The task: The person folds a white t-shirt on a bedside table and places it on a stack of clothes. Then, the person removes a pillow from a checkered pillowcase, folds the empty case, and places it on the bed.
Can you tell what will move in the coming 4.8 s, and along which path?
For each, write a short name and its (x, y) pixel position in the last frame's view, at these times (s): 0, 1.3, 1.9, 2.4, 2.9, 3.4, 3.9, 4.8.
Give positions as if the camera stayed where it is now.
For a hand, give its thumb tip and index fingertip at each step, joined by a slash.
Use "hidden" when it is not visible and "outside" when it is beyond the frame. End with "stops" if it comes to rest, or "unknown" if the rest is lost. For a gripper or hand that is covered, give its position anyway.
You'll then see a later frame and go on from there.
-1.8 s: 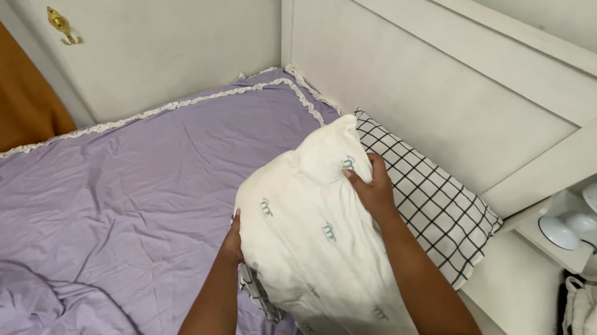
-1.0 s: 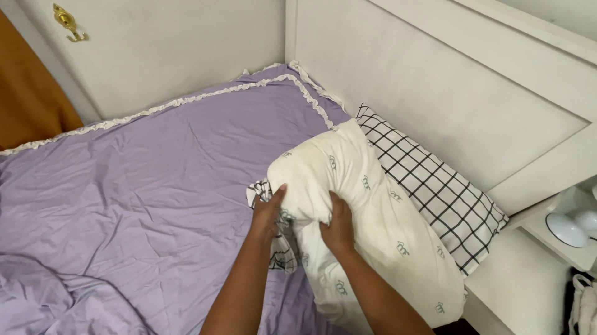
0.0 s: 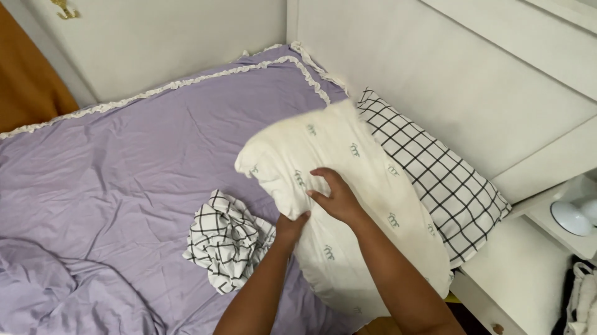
white pillow with green motifs: (350, 200) (253, 153) (241, 105) (256, 150) stops
empty checkered pillowcase: (227, 242) (227, 242) (227, 242) (227, 242) (237, 240) (260, 241) (309, 184) (370, 229)
left hand: (309, 213)/(300, 202) (215, 163)/(225, 138) (178, 108)/(194, 95) (253, 217)/(233, 209) (250, 258)/(237, 256) (267, 257)/(277, 266) (310, 212)/(284, 171) (268, 179)/(268, 172)
right hand: (310, 193)/(314, 173) (346, 232)/(319, 243) (319, 186)/(320, 174) (303, 221)/(303, 213) (298, 219)/(297, 207) (297, 240)/(289, 223) (304, 208)/(302, 203) (387, 196)/(392, 196)

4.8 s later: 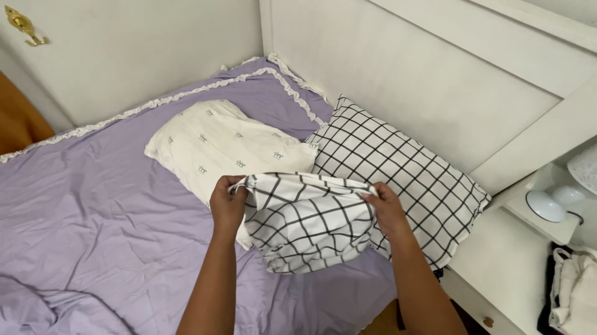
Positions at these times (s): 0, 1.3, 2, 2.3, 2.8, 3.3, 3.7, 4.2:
empty checkered pillowcase: (310, 221) (314, 238) (320, 244) (315, 243) (327, 227) (301, 247) (313, 235) (331, 206)
left hand: (244, 187)/(243, 180) (288, 187)/(292, 185) (315, 196)/(310, 184) (307, 196)/(292, 184) (284, 204)/(284, 200) (290, 173)/(298, 186) (291, 203)/(285, 200) (257, 176)/(261, 179)
right hand: (361, 195)/(366, 195) (342, 206)/(335, 203) (321, 207)/(328, 171) (322, 192)/(323, 190) (364, 176)/(377, 176) (311, 221)/(312, 199) (359, 181)/(354, 176) (425, 162)/(423, 157)

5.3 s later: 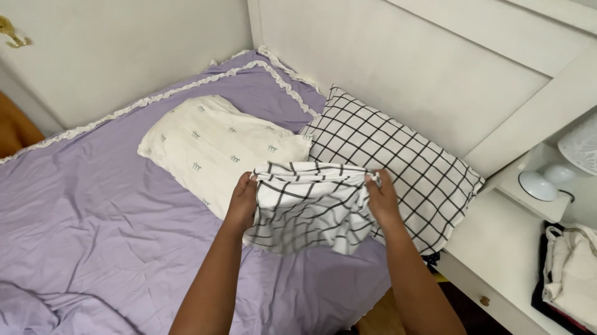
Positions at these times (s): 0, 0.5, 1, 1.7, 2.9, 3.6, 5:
empty checkered pillowcase: (312, 207) (307, 226) (293, 238) (330, 207) (378, 201) (396, 196) (417, 126)
left hand: (256, 179)/(262, 179) (253, 182)/(247, 173) (346, 232)/(337, 196) (295, 156)/(288, 144) (351, 165)/(349, 170) (352, 159)/(349, 157) (284, 112)/(285, 115)
right hand: (369, 175)/(370, 175) (386, 180)/(378, 176) (362, 184)/(352, 171) (372, 225)/(376, 217) (448, 165)/(443, 143) (428, 171)/(425, 161) (548, 92)/(553, 76)

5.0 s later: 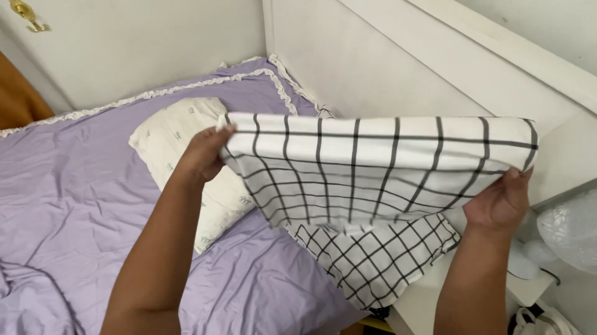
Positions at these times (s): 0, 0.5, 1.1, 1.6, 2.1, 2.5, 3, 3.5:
empty checkered pillowcase: (364, 172) (327, 182) (307, 185) (317, 221) (332, 204) (356, 200) (338, 201) (371, 192)
left hand: (237, 132)/(241, 135) (226, 128)/(209, 114) (188, 117)/(166, 110) (271, 104)/(258, 89) (339, 161)/(343, 157) (306, 216)/(321, 216) (301, 171)/(304, 155) (317, 133)/(323, 118)
right hand: (505, 162)/(513, 145) (440, 178)/(441, 173) (473, 177)/(466, 177) (394, 121)/(399, 117) (361, 130)/(365, 129) (390, 128)/(395, 128) (412, 161)/(413, 159) (440, 173)/(477, 138)

